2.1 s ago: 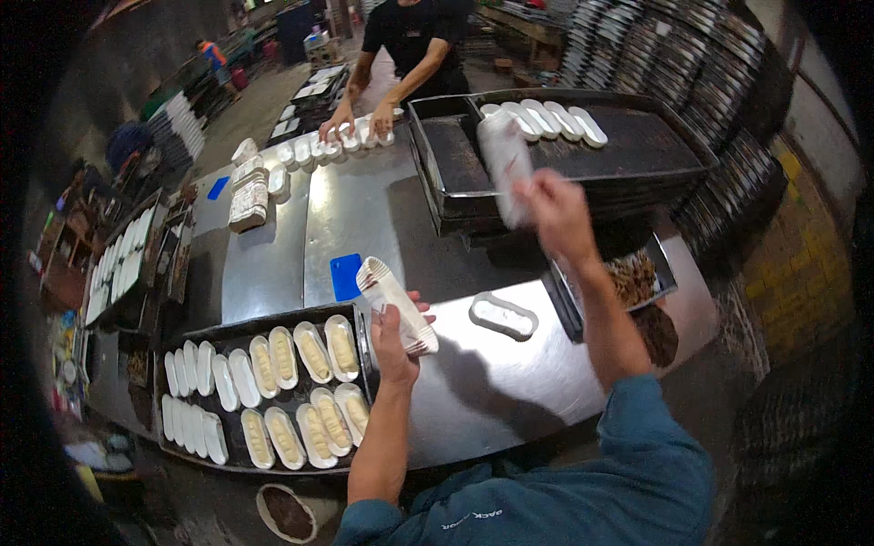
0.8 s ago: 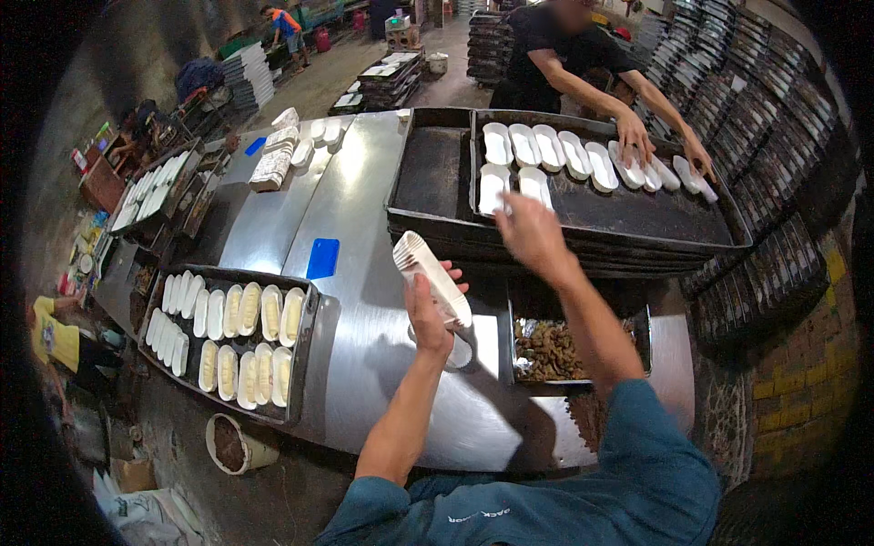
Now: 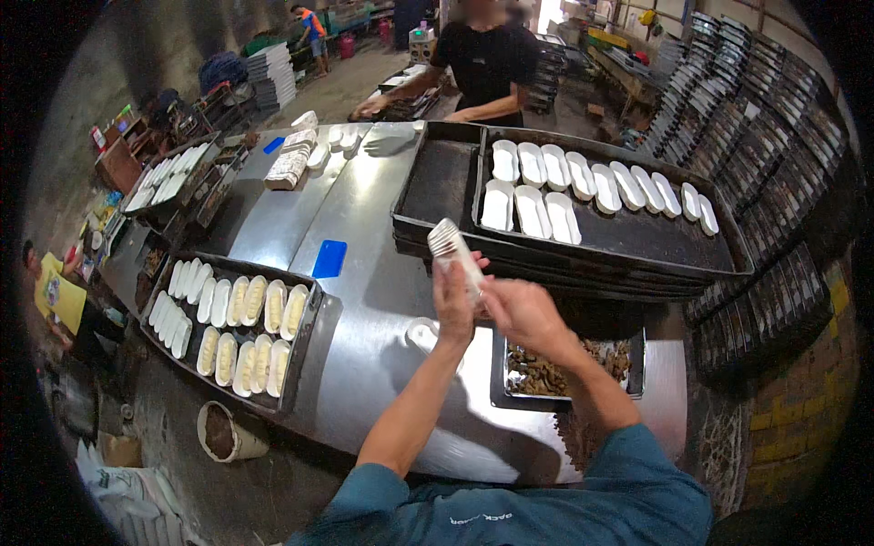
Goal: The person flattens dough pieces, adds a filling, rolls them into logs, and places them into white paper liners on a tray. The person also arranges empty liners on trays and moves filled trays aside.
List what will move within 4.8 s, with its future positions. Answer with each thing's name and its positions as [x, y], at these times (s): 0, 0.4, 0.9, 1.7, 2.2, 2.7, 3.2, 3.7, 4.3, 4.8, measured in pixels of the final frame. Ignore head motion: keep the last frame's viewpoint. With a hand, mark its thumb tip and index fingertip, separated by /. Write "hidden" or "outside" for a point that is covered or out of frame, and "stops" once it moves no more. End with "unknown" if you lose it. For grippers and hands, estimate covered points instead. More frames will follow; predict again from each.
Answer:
stack of white paper liners: [457, 262] [462, 259] [515, 265] [558, 279] [551, 277] [584, 266] [665, 236] [687, 236] stops
white paper liner: hidden [601, 192] [587, 217] stops
white paper liner: hidden hidden [567, 249] [615, 224] stops
white paper liner: hidden hidden hidden hidden hidden [686, 219] [666, 235] stops
white paper liner: [426, 334] [426, 334] [426, 334] [426, 334] [426, 334] [426, 334] [426, 334] [426, 334] [521, 289] [715, 220]
left hand: [444, 264]/[463, 252] [439, 249]/[465, 238] [499, 249]/[518, 247] [545, 271]/[539, 259] [539, 267]/[548, 255] [573, 250]/[584, 245] [649, 270]/[626, 240] [394, 410]/[357, 387] [396, 392]/[388, 378] [416, 426]/[406, 415]
right hand: [499, 280]/[506, 281] [592, 204]/[601, 215] [562, 292]/[576, 299] [577, 313]/[590, 319] [621, 254]/[617, 248] [682, 228]/[685, 240] [684, 262]/[679, 265] [554, 295]/[549, 291] [545, 316]/[542, 318] [722, 242]/[721, 242]

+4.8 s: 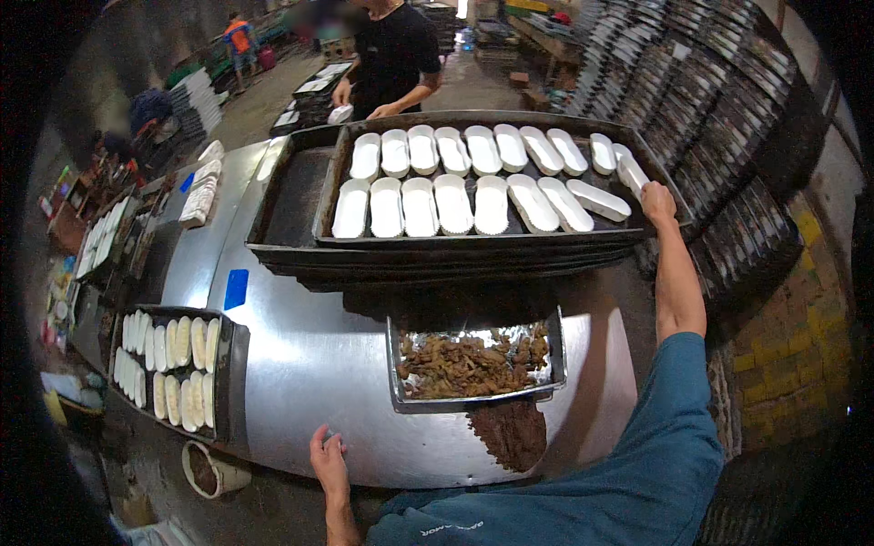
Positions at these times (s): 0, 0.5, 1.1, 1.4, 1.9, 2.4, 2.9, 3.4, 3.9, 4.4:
stack of white paper liners: [598, 199] [598, 199] [598, 199] [598, 199] [598, 199] [598, 199] [598, 199] [598, 199] [598, 199] [619, 185]
small stack of printed paper liners: hidden hidden [190, 222] [190, 222] [190, 222] [240, 352] [349, 354] [332, 385] [333, 398] [333, 398]
white paper liner: [531, 203] [531, 203] [531, 203] [531, 203] [531, 203] [531, 203] [531, 203] [531, 203] [524, 188] [570, 189]
white paper liner: [564, 203] [564, 203] [564, 203] [564, 203] [564, 203] [564, 203] [564, 203] [564, 203] [546, 177] [595, 183]
white paper liner: [631, 171] hidden hidden hidden hidden hidden [623, 195] [623, 195] [623, 195] [640, 193]
white paper liner: hidden hidden hidden hidden hidden hidden hidden [654, 172] [657, 194] [660, 192]
left hand: [336, 440]/[329, 430] [329, 441]/[321, 430] [163, 383]/[168, 377] [155, 417]/[161, 415] [156, 450]/[162, 449] [195, 350]/[193, 332] [332, 374]/[333, 347] [321, 378]/[326, 371] [298, 332]/[281, 313] [325, 212]/[324, 200]
right hand: [645, 193]/[644, 193] [604, 186]/[606, 181] [233, 296]/[236, 292] [205, 228]/[213, 223] [211, 212]/[215, 205] [213, 354]/[221, 346] [334, 390]/[349, 394] [660, 192]/[661, 193] [527, 175]/[551, 173] [580, 195]/[592, 184]

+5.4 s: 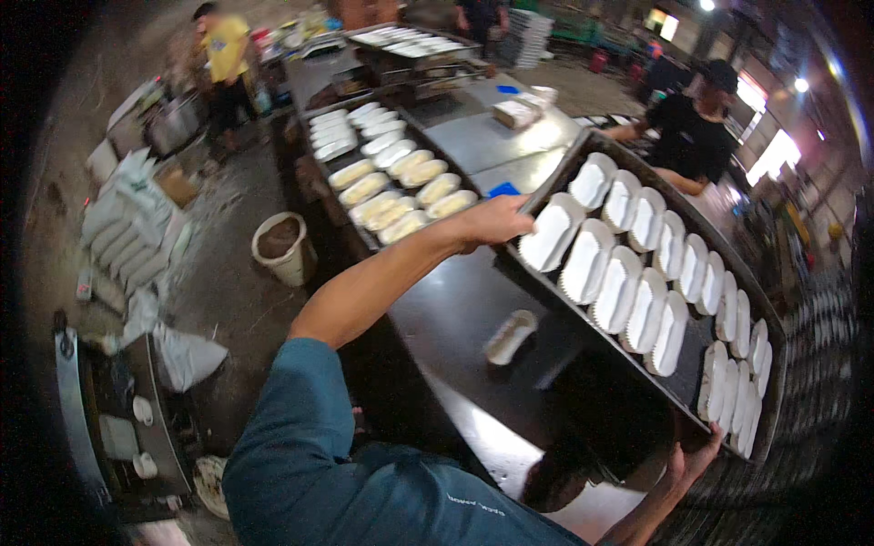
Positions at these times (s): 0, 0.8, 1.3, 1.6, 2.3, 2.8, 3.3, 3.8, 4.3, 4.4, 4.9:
dark baking tray of empty liners: [662, 287] [513, 275] [480, 115] [488, 83] [484, 88] [456, 83] [448, 79] stops
dark baking tray with dough logs and liners: [382, 164] [382, 164] [382, 164] [382, 164] [382, 164] [382, 164] [382, 164] [359, 320] [429, 259] [441, 243] [520, 177]
white paper liner: [552, 232] [311, 166] hidden hidden hidden hidden hidden hidden hidden hidden hidden
white paper liner: [587, 261] [349, 192] hidden hidden hidden hidden hidden hidden hidden hidden hidden
white paper liner: [616, 288] [390, 222] hidden hidden hidden hidden hidden hidden hidden hidden hidden
white paper liner: [643, 311] [413, 262] hidden hidden hidden hidden hidden hidden hidden hidden hidden
white paper liner: [666, 333] [463, 307] hidden hidden hidden hidden hidden hidden hidden hidden hidden
white paper liner: [713, 381] [444, 462] hidden hidden hidden hidden hidden hidden hidden hidden hidden
left hand: [536, 232]/[544, 216] [224, 386]/[232, 378] [205, 365]/[205, 371] [223, 309]/[227, 313] [198, 317]/[200, 323] [239, 223]/[246, 224] [276, 248]/[280, 255] [264, 258]/[267, 254] [266, 200]/[280, 197] [282, 180]/[296, 178] [394, 129]/[399, 129]
right hand: [711, 423]/[706, 412] [499, 512]/[498, 481] [459, 166]/[455, 160] [457, 77]/[465, 79] [445, 70]/[449, 76] [409, 56]/[420, 62] [384, 497]/[411, 530] [332, 490]/[361, 483] [403, 450]/[442, 435] [425, 427]/[461, 410] [523, 288]/[531, 287]

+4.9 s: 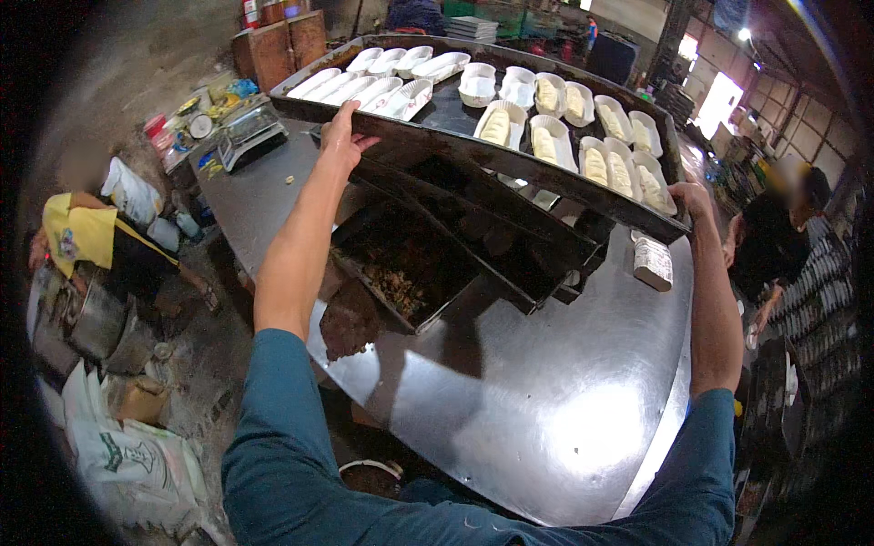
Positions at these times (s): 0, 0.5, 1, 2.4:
left hand: [358, 101]/[356, 109] [369, 99]/[366, 109] [603, 270]/[592, 261] [675, 515]/[667, 520]
right hand: [667, 186]/[664, 183] [671, 180]/[664, 183] [659, 180]/[658, 178] outside

